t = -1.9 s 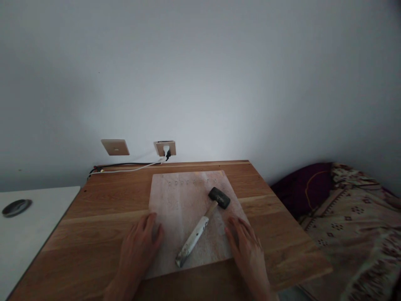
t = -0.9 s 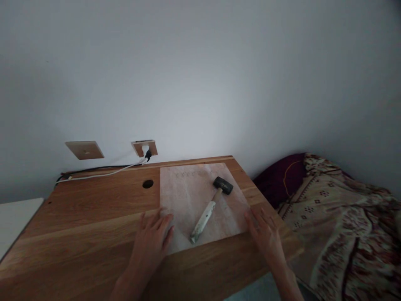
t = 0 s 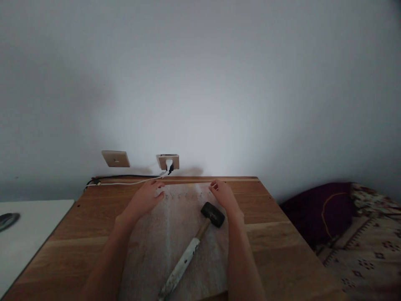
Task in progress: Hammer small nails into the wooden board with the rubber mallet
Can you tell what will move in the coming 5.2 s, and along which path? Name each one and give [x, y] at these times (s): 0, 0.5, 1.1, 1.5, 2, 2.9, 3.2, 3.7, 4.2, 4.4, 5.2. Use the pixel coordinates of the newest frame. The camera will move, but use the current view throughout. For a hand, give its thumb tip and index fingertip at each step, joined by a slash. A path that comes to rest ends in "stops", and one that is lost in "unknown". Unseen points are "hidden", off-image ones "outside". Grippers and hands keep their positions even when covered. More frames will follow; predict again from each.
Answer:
bunch of small nails: [184, 195] [184, 195] [182, 195] [181, 195] [180, 195] [179, 194] [176, 193] [181, 194] [177, 198] [177, 200] [178, 208]
left hand: [162, 192]/[166, 188] [159, 196]/[164, 197] [168, 193]/[165, 194] [167, 198]/[168, 199] [168, 186]/[168, 191] [174, 196]/[173, 200] [168, 185]/[167, 190] [179, 197]/[181, 197] [177, 188]/[181, 191] [178, 188]/[183, 189] [173, 214]/[177, 217]
right hand: [211, 187]/[210, 187] [210, 190]/[209, 191] [200, 191]/[205, 193] [204, 180]/[206, 184] [193, 188]/[196, 191] [188, 183]/[190, 188] [186, 189]/[186, 192] [192, 175]/[195, 184] [175, 182]/[175, 190] [167, 188]/[165, 190] [185, 178]/[184, 179]

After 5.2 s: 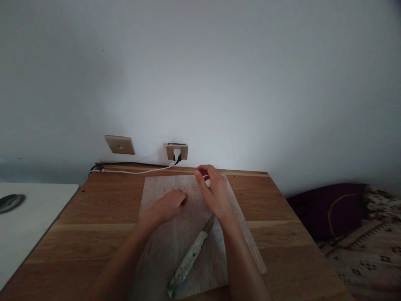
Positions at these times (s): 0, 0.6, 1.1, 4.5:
bunch of small nails: [184, 201] [187, 201] [187, 200] [179, 212]
left hand: [179, 206]/[183, 209] [182, 207]/[188, 208] [182, 206]/[188, 208] [138, 270]/[141, 259]

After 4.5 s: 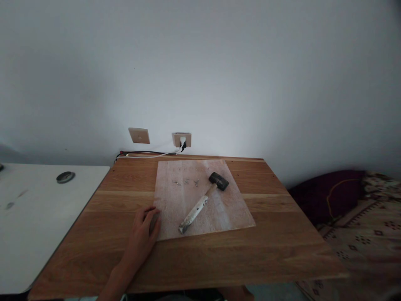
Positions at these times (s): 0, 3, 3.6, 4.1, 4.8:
pale square wooden board: [196, 193] [196, 193] [197, 193] [190, 196] [144, 199]
left hand: [158, 218]/[159, 213] [175, 226]/[180, 215] [170, 226]/[177, 215] [163, 230]/[169, 219] [100, 239]/[115, 227]

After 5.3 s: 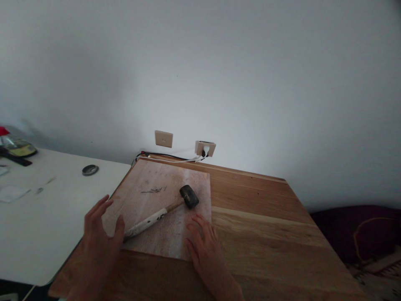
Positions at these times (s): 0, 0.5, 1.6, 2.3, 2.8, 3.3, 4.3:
pale square wooden board: [164, 203] [166, 205] [219, 219] stops
black rubber mallet with white handle: [164, 212] [164, 212] [233, 231] [265, 237] [265, 240] stops
bunch of small nails: [154, 191] [154, 191] [215, 193] hidden hidden [221, 194] [221, 194]
left hand: [122, 217]/[117, 200] [120, 220]/[130, 206] [206, 203]/[212, 194] [215, 196]/[219, 196] [221, 196]/[222, 198] [240, 192]/[241, 195] [240, 195]/[245, 191]
right hand: [192, 237]/[185, 227] [196, 232]/[194, 222] [226, 227]/[221, 229] [251, 234]/[251, 228] [254, 231]/[259, 217] [254, 231]/[263, 218] [255, 228]/[251, 226]

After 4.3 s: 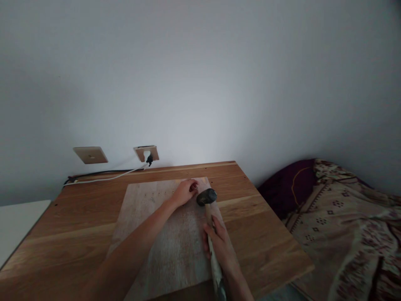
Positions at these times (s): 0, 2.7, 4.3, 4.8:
black rubber mallet with white handle: [212, 232] [208, 220] [207, 219] hidden
left hand: [195, 192]/[198, 187] [197, 193]/[197, 185] [182, 195]/[186, 195] [187, 187]/[190, 186]
right hand: [203, 224]/[203, 222] [201, 210]/[203, 213] [201, 211]/[200, 212] unknown

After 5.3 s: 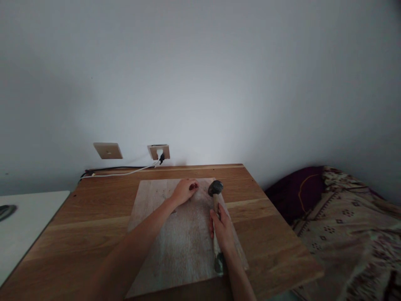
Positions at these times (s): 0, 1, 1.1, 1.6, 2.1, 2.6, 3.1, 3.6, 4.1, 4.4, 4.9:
black rubber mallet with white handle: hidden [209, 212] [208, 212] [212, 219] [213, 219] [213, 219] [200, 213] [196, 216] [204, 228] stops
left hand: [196, 190]/[199, 189] [195, 190]/[199, 183] [195, 190]/[199, 182] [188, 198]/[196, 193] [188, 188]/[192, 186] [189, 190]/[191, 189] [187, 191]/[191, 180] [164, 201]/[170, 202] [176, 193]/[181, 191] [180, 190]/[184, 191] [182, 190]/[185, 187]

